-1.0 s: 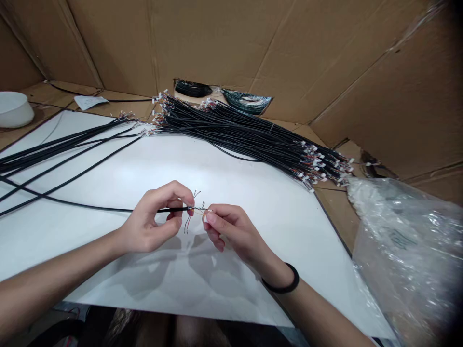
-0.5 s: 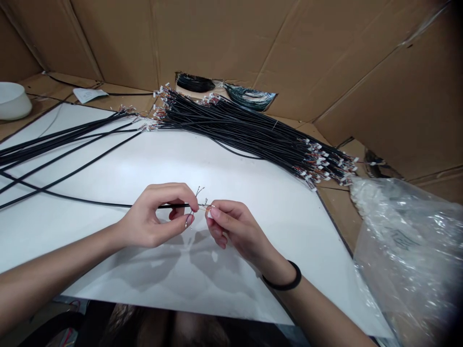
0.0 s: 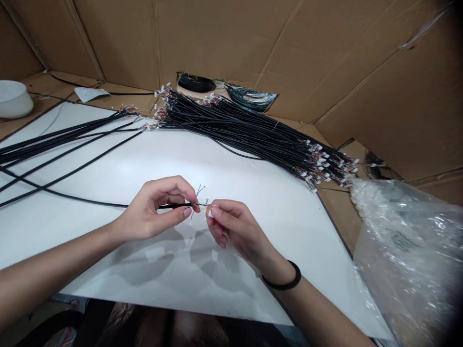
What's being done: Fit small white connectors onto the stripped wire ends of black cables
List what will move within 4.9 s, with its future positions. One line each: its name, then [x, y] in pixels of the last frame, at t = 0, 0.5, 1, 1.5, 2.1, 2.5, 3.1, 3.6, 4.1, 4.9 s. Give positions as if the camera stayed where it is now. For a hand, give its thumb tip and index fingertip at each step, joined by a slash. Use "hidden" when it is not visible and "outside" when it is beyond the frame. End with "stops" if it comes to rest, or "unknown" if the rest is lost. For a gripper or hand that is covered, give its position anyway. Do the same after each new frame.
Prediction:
black cable with stripped wire ends: [101, 202] [103, 206] [103, 204] [103, 205] [104, 204] [106, 202] [108, 205] [109, 203] [108, 204] [111, 207]
small white connector: [211, 213] [214, 210] [210, 217] [208, 225] [208, 227] [206, 224] [204, 219] [203, 224] stops
left hand: [194, 209]/[196, 205] [194, 214]/[201, 211] [199, 221]/[193, 221] [201, 223]/[191, 225] [200, 225]/[191, 228] [199, 220]/[190, 225] [199, 220]/[200, 224] [198, 221]/[198, 228] [200, 224]/[200, 226] [195, 224]/[200, 226]
right hand: [209, 207]/[210, 227] [213, 204]/[214, 223] [211, 210]/[211, 229] [208, 219]/[206, 237] [207, 220]/[208, 239] [202, 220]/[209, 238] [201, 219]/[208, 234] [198, 224]/[205, 237] [201, 220]/[204, 236] [201, 213]/[199, 215]

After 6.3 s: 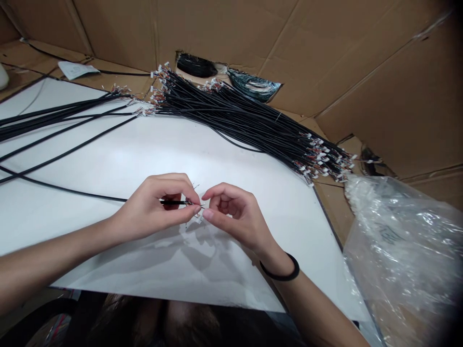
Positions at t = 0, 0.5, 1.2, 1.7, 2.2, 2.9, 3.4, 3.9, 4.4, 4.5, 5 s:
black cable with stripped wire ends: [100, 197] [101, 196] [101, 199] [102, 200] [102, 199] [102, 197] [100, 197] [99, 198] [97, 209] [97, 210] [97, 213]
left hand: [197, 204]/[199, 210] [198, 200]/[197, 207] [200, 201]/[195, 208] [201, 207]/[203, 208] [201, 212]/[203, 210] [199, 214]/[197, 214] [197, 209]/[205, 209] [196, 205]/[197, 212] [192, 209]/[196, 212] [193, 209]/[196, 214] [202, 210]/[195, 220]
right hand: [198, 215]/[204, 203] [194, 213]/[199, 221] [202, 206]/[202, 208] [201, 206]/[204, 208] [198, 208]/[197, 208] [198, 209]/[198, 214] [203, 205]/[199, 216] [205, 207]/[201, 218] [202, 211]/[206, 225] stops

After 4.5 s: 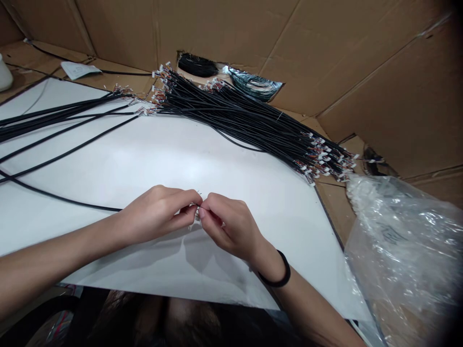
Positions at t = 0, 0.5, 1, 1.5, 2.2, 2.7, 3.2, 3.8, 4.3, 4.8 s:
black cable with stripped wire ends: [100, 207] [100, 210] [98, 203] [98, 200] [96, 200] [98, 200] [97, 201] [88, 203] [86, 202] [80, 217]
small white connector: [198, 219] [199, 223] [201, 213] [205, 206] [204, 206] [203, 206] [203, 203] [205, 202] [207, 199] [203, 203]
left hand: [194, 208]/[197, 212] [204, 208]/[196, 218] [200, 201]/[196, 207] [200, 208]/[195, 213] [203, 206]/[195, 213] [205, 208]/[196, 214] [201, 204]/[197, 210] [197, 206]/[199, 205] [192, 199]/[201, 199] [191, 208]/[194, 213]
right hand: [203, 210]/[207, 223] [205, 210]/[208, 224] [195, 211]/[204, 225] [207, 202]/[207, 214] [205, 204]/[203, 212] [203, 203]/[203, 212] [205, 200]/[204, 211] [206, 206]/[201, 202] [205, 202]/[201, 201] [200, 205]/[196, 207]

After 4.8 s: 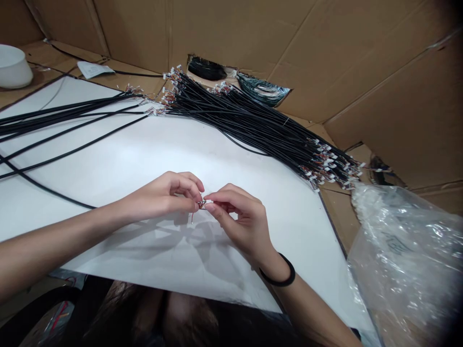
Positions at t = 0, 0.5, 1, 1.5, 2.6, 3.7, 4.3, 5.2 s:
black cable with stripped wire ends: [94, 207] [101, 202] [103, 204] [102, 201] [99, 206] [99, 210] [103, 207] [113, 203]
left hand: [196, 205]/[200, 210] [198, 195]/[207, 200] [201, 202]/[203, 202] [198, 205]/[199, 206] [199, 201]/[193, 205] [202, 199]/[197, 201] [203, 204]/[199, 209] [206, 208]/[203, 214]
right hand: [206, 203]/[202, 204] [209, 198]/[208, 202] [205, 201]/[206, 205] [210, 194]/[214, 210] [203, 201]/[208, 211] [208, 201]/[205, 201] [209, 197]/[207, 205] [211, 200]/[207, 207]

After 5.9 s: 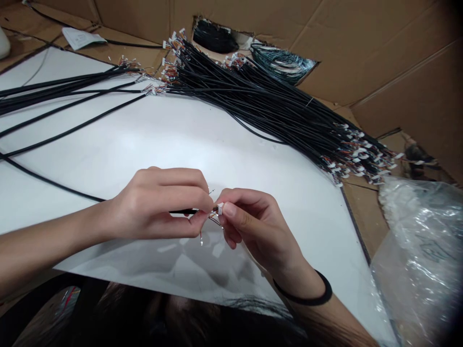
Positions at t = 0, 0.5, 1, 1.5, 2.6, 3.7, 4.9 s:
black cable with stripped wire ends: [100, 200] [97, 203] [93, 203] [94, 205] [94, 203] [90, 201] [92, 208]
small white connector: [221, 207] [220, 206] [219, 205] [218, 205] [219, 199] [218, 195] [214, 195]
left hand: [205, 208]/[205, 221] [211, 211]/[208, 216] [213, 214]/[209, 217] [213, 208]/[203, 216] [208, 201]/[213, 204] [210, 197]/[208, 206] [209, 196]/[211, 208]
right hand: [222, 205]/[215, 212] [220, 199]/[222, 219] [219, 200]/[222, 220] [219, 199]/[220, 217] [220, 190]/[222, 212] [219, 193]/[217, 204] [217, 196]/[212, 205]

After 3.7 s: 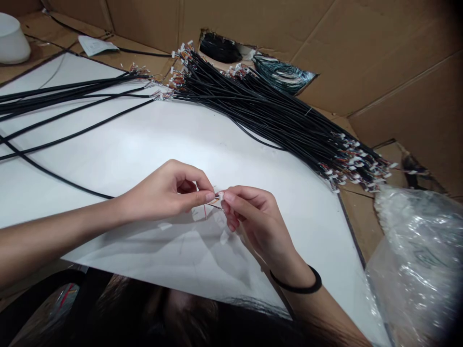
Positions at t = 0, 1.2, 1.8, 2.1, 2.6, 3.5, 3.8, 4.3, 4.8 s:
black cable with stripped wire ends: [105, 196] [107, 202] [105, 202] [104, 200] [91, 204] [90, 203] [89, 200] [88, 193] [92, 193]
left hand: [214, 197]/[212, 206] [213, 196]/[214, 207] [218, 195]/[216, 206] [218, 199]/[217, 204] [219, 201]/[215, 208] [221, 203]/[216, 210] [220, 205]/[213, 211] [219, 201]/[209, 205] [215, 197]/[209, 201]
right hand: [223, 193]/[220, 204] [220, 197]/[215, 204] [222, 191]/[221, 206] [224, 193]/[221, 207] [219, 195]/[219, 204] [221, 194]/[225, 209] [223, 198]/[227, 212] [222, 196]/[217, 206] [221, 192]/[215, 203]

